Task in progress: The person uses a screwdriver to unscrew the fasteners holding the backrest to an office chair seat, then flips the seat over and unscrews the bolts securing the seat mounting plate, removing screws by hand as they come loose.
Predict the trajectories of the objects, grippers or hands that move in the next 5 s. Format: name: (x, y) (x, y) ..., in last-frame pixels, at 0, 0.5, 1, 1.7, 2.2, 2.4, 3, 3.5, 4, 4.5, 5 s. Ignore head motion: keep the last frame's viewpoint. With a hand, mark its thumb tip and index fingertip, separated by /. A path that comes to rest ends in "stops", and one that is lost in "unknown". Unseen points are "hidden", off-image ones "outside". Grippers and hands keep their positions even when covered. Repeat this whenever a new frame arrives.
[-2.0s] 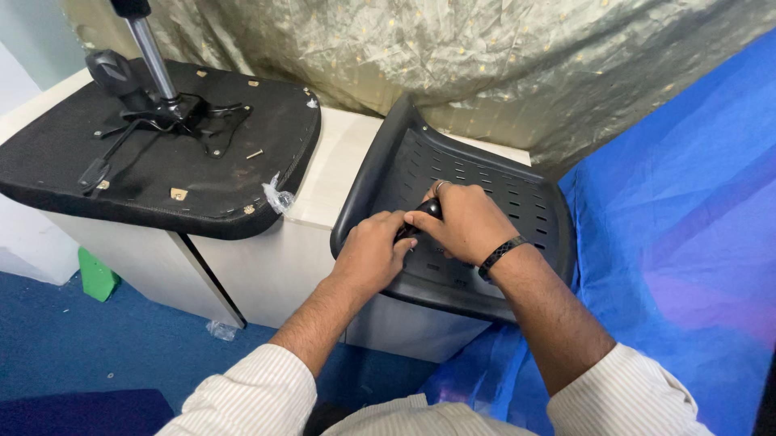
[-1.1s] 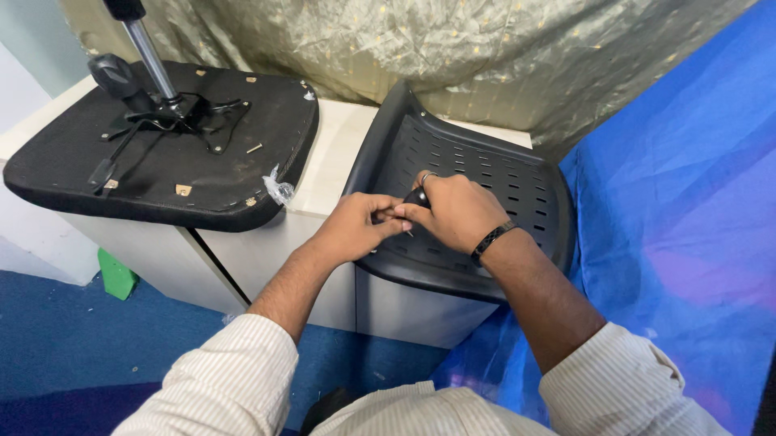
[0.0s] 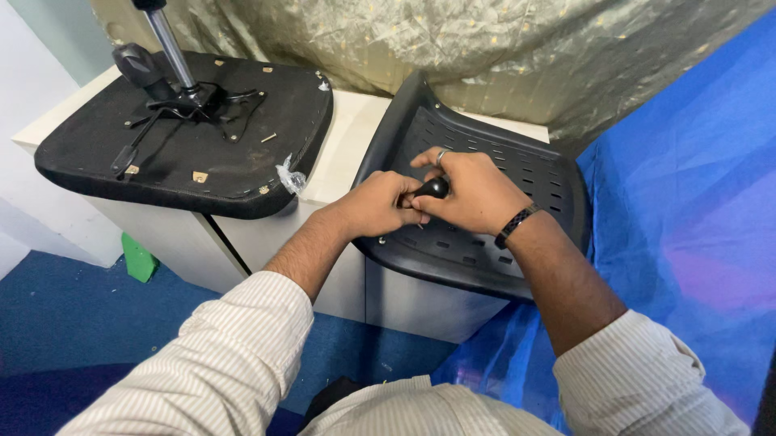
black-handled screwdriver: (421, 196) (410, 196) (414, 204) (416, 222) (417, 221) (415, 218) (412, 222) (414, 219) (410, 220) stops
left hand: (426, 224)/(416, 213) (413, 216)/(408, 185) (411, 228)/(403, 213) (369, 233)/(374, 250) (369, 244)/(380, 255) (381, 255)/(382, 261) (380, 258)/(379, 262) (379, 263)/(376, 262) (380, 257)/(375, 267) stops
right hand: (415, 201)/(418, 166) (421, 203)/(419, 172) (425, 213)/(409, 185) (417, 206)/(432, 203) (421, 199)/(443, 201) (431, 222)/(425, 201) (409, 217)/(429, 202) (411, 207)/(439, 195) (408, 219)/(419, 194) (405, 220)/(414, 194) (413, 220)/(414, 195)

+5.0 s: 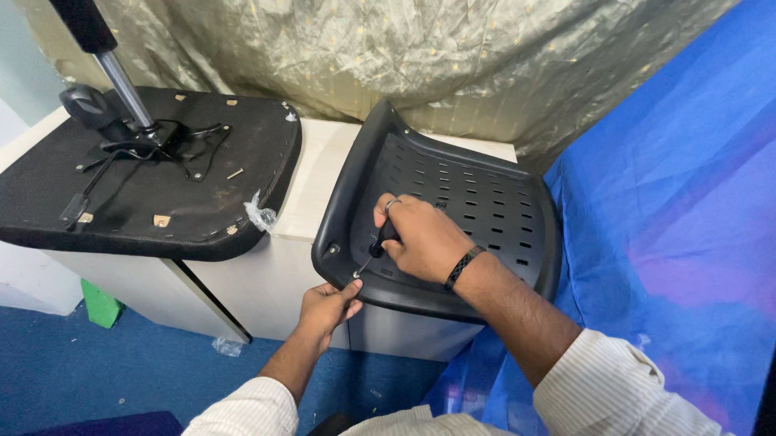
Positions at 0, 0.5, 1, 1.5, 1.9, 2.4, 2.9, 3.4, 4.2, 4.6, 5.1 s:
left hand: (358, 281)/(353, 294) (358, 284)/(352, 295) (358, 286)/(353, 296) (356, 284)/(354, 293) (359, 284)/(358, 291) (359, 286)/(355, 294) (355, 287)/(349, 291) (358, 286)/(350, 287) (363, 286)/(356, 291) (364, 286)/(356, 295) (367, 298)/(355, 304)
right hand: (387, 248)/(386, 222) (377, 238)/(391, 210) (396, 257)/(384, 249) (391, 233)/(412, 215) (383, 235)/(396, 220) (388, 248)/(387, 225) (409, 246)/(402, 223) (381, 238)/(404, 227) (388, 252)/(386, 223) (386, 249)/(384, 231) (399, 256)/(382, 236)

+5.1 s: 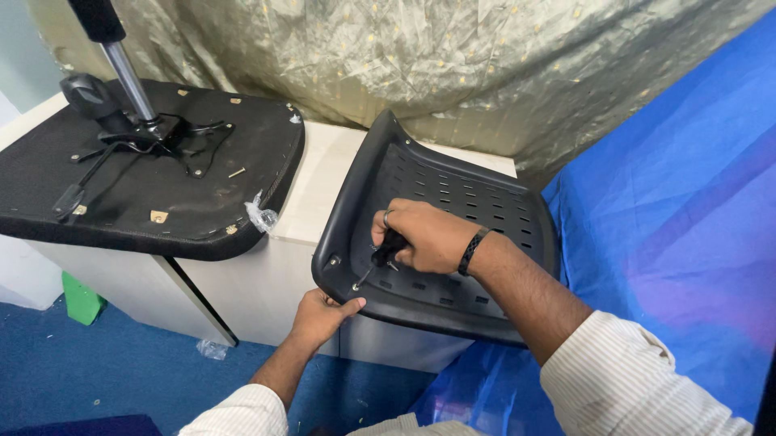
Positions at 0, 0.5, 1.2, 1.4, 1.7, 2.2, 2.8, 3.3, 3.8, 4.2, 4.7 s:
black perforated chair backrest: (438, 234) (437, 235) (433, 237) (431, 238) (427, 240) (416, 241) (418, 233) (426, 231) (436, 233) (442, 229) (447, 230)
right hand: (399, 262)/(383, 242) (385, 255)/(394, 231) (388, 251)/(404, 225) (397, 253)/(399, 229) (393, 240)/(420, 232) (403, 249)/(419, 239) (375, 243)/(395, 229) (370, 248)/(381, 232) (386, 263)/(403, 241) (390, 271)/(386, 252) (395, 250)/(422, 232)

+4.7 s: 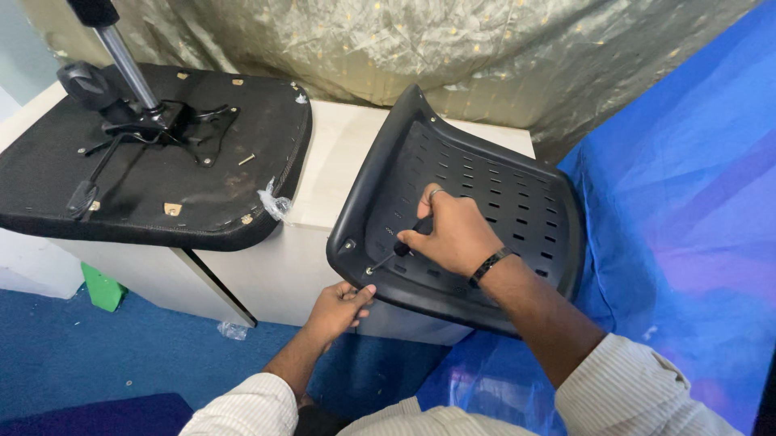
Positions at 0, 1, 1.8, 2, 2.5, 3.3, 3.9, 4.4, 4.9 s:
black-handled screwdriver: (405, 245) (517, 207) (459, 240) (411, 229) (400, 241) (376, 236) (381, 236) (393, 252) (400, 253)
black perforated chair backrest: (457, 218) (468, 230) (468, 230) (468, 230) (462, 224) (451, 222) (462, 224) (463, 224) (465, 230)
small silver screw: hidden (409, 253) (393, 229) (369, 229) (354, 244) (344, 245) (348, 245) stops
left hand: (373, 290)/(370, 299) (404, 259)/(402, 254) (390, 222)/(388, 203) (374, 228)/(355, 187) (341, 259)/(320, 210) (351, 254)/(336, 217) (360, 256)/(346, 233) (352, 249)/(352, 240) (356, 248)/(352, 246)
right hand: (404, 238)/(431, 219) (506, 192)/(521, 170) (407, 211)/(420, 201) (376, 224)/(383, 226) (369, 250)/(371, 242) (358, 242)/(360, 236) (347, 244)/(367, 241) (353, 248)/(365, 241) (360, 244)/(369, 236)

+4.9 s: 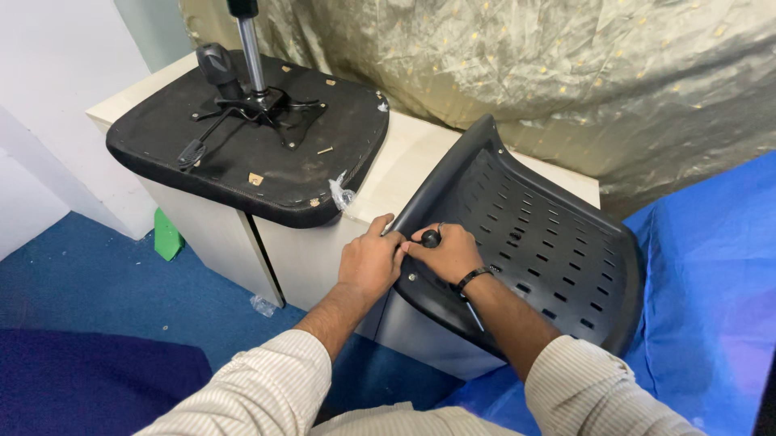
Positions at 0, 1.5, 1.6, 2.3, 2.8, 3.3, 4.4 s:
black-handled screwdriver: (445, 263) (473, 223) (472, 223) (470, 217) (450, 209) (451, 197) (461, 199)
left hand: (404, 248)/(401, 245) (402, 244)/(400, 240) (401, 244)/(399, 240) (390, 263)/(390, 231) (436, 241)/(427, 198) (449, 226)/(448, 196) (459, 219)/(443, 207)
right hand: (408, 246)/(418, 241) (483, 212)/(515, 197) (483, 214)/(514, 199) (478, 223)/(491, 198) (449, 195)/(482, 186) (449, 200)/(471, 184) (459, 200)/(474, 174)

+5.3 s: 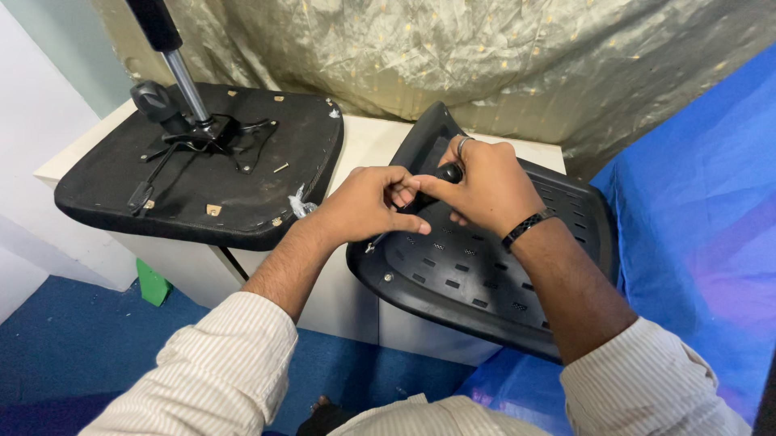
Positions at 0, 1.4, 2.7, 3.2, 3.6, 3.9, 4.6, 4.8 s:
left hand: (423, 230)/(411, 201) (411, 213)/(411, 198) (415, 228)/(416, 188) (417, 225)/(416, 181) (417, 228)/(405, 202) (414, 223)/(417, 193) (419, 234)/(413, 189) (417, 202)/(418, 186)
right hand: (418, 185)/(451, 179) (420, 195)/(421, 166) (413, 190)/(438, 173) (403, 193)/(436, 187) (399, 187)/(448, 189) (413, 196)/(420, 178) (393, 199)/(431, 192) (396, 186)/(425, 165)

